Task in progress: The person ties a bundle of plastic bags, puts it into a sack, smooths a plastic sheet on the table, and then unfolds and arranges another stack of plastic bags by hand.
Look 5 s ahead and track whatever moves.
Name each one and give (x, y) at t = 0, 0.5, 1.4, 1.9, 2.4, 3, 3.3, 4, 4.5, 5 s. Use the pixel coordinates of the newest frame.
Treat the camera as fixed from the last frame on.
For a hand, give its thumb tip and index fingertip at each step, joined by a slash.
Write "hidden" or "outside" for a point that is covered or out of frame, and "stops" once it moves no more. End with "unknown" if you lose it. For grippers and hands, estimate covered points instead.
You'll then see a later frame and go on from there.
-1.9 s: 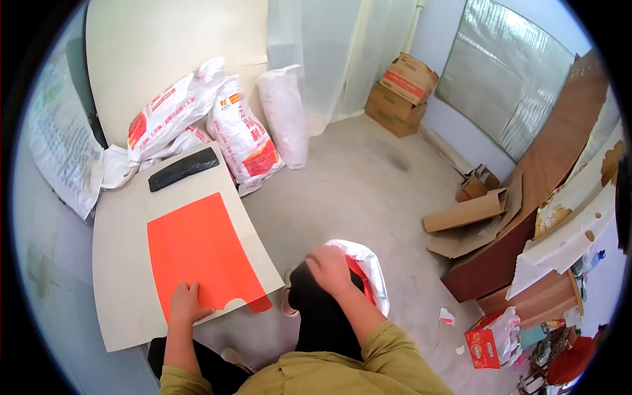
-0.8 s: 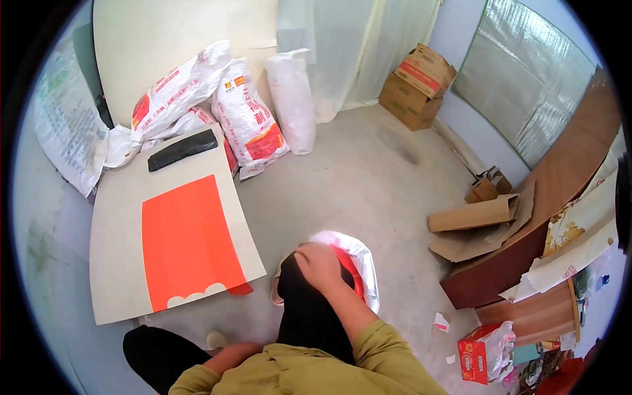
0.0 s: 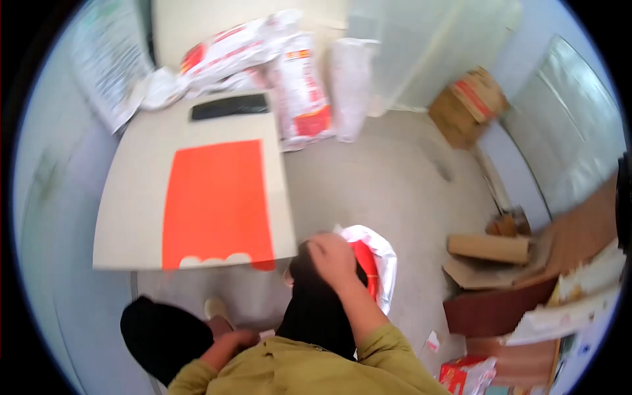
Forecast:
left hand: (258, 340)/(257, 341) (285, 323)/(286, 322) (144, 267)/(161, 263) (140, 259)/(157, 247) (149, 256)/(165, 247) (145, 265)/(159, 254) stops
right hand: (313, 244)/(314, 241) (314, 245)/(314, 241) (316, 243)/(320, 239) (311, 255)/(313, 252) (311, 243)/(314, 239) (310, 241)/(313, 238) (310, 238)/(313, 234) (274, 248)/(277, 246) (276, 250)/(280, 245) (284, 255)/(288, 256)

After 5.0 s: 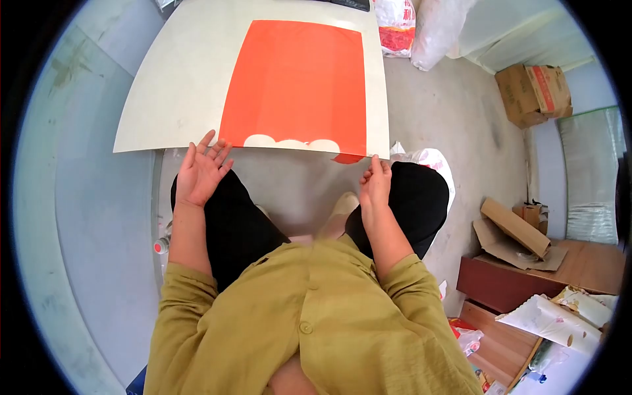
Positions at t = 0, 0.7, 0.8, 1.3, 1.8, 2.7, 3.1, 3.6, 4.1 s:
left hand: (193, 142)/(215, 131) (194, 142)/(216, 131) (194, 142)/(216, 131) (193, 144)/(214, 133) (187, 149)/(208, 140) (204, 138)/(225, 133) (207, 134)/(231, 127) (212, 137)/(233, 134) (210, 143)/(220, 145)
right hand: (374, 156)/(374, 158) (392, 142)/(373, 129) (396, 145)/(376, 129) (402, 161)/(380, 151) (365, 161)/(360, 157) (392, 145)/(375, 131) (398, 146)/(377, 132) (390, 153)/(360, 149) (392, 163)/(369, 166)

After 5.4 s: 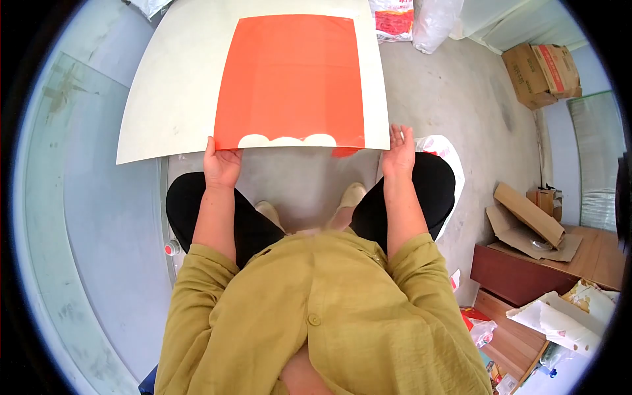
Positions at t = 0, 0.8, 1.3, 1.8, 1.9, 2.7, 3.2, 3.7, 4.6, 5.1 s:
left hand: (209, 137)/(224, 128) (217, 138)/(230, 133) (214, 140)/(229, 133) (212, 143)/(226, 134) (211, 142)/(225, 134) (280, 170)/(276, 164) (281, 196)/(277, 180) (282, 195)/(279, 179) (284, 201)/(282, 183) (284, 200)/(282, 184)
right hand: (414, 127)/(400, 122) (359, 141)/(350, 119) (331, 184)/(326, 170) (341, 165)/(347, 142) (343, 162)/(351, 141) (328, 191)/(323, 175) (332, 165)/(339, 143) (330, 200)/(321, 185) (331, 167)/(339, 143) (330, 177)/(330, 155)

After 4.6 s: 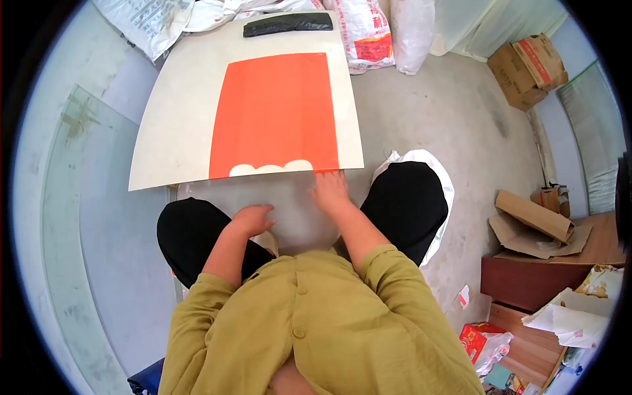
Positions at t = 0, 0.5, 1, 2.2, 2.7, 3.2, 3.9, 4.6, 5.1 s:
left hand: (272, 223)/(271, 208) (273, 223)/(272, 209) (273, 223)/(271, 209) (272, 223)/(271, 209) (272, 224)/(271, 210) (271, 224)/(271, 209) (271, 223)/(271, 209) (281, 225)/(281, 210) (285, 231)/(284, 221)
right hand: (312, 190)/(317, 167) (313, 200)/(312, 179) (319, 210)/(321, 209) (319, 186)/(324, 167) (318, 192)/(317, 171) (317, 189)/(319, 172) (308, 220)/(302, 206) (300, 225)/(293, 211) (294, 227)/(292, 221)

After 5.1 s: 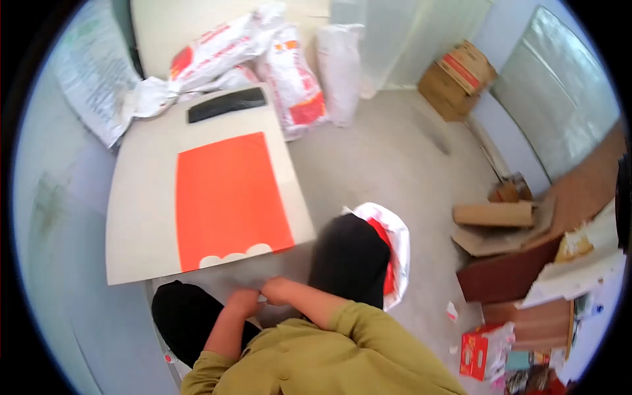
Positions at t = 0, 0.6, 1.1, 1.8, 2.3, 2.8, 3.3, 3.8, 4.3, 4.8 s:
stack of red plastic bags: hidden hidden hidden (221, 192) (221, 192) (221, 192) (221, 192) (212, 200) (214, 196) (205, 197)
left hand: (262, 307)/(258, 297) (259, 295)/(260, 293) (254, 291)/(258, 290) (253, 292)/(257, 290) (255, 297)/(258, 293) (261, 294)/(260, 292) (259, 307)/(258, 308) (183, 236)/(172, 223) (188, 230)/(171, 211) (186, 244)/(175, 233)
right hand: (269, 301)/(266, 296) (264, 291)/(265, 289) (261, 286)/(263, 284) (258, 285)/(259, 283) (258, 291)/(261, 286) (269, 298)/(270, 292) (271, 329)/(270, 324) (280, 209)/(290, 190) (272, 206)/(283, 185) (260, 198)/(262, 180)

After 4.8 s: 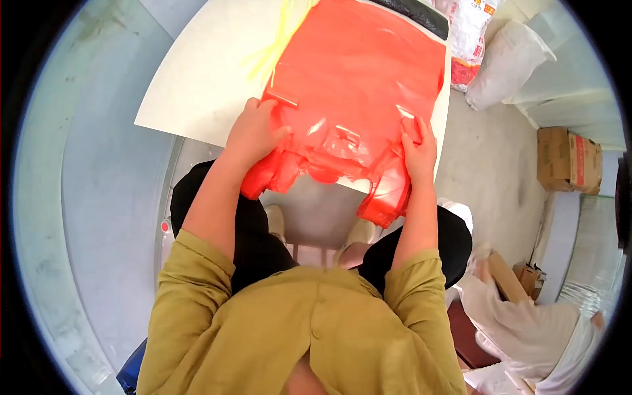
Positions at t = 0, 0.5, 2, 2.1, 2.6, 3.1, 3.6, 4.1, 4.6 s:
stack of red plastic bags: (351, 89) (356, 99) (338, 106) (341, 105) (348, 107) (372, 115) (377, 119) (378, 118) (370, 106)
left hand: (285, 128)/(275, 104) (286, 125)/(287, 113) (260, 115)/(267, 135) (243, 111)/(258, 130) (273, 105)/(263, 92) (270, 149)/(248, 116) (270, 157)/(254, 121) (266, 165)/(252, 132) (270, 178)/(259, 138)
right hand: (405, 135)/(418, 117) (350, 154)/(354, 130) (361, 155)/(360, 144) (362, 156)/(359, 148) (375, 152)/(372, 142) (372, 174)/(371, 160) (405, 194)/(410, 176) (360, 213)/(364, 189) (365, 136)/(368, 113)

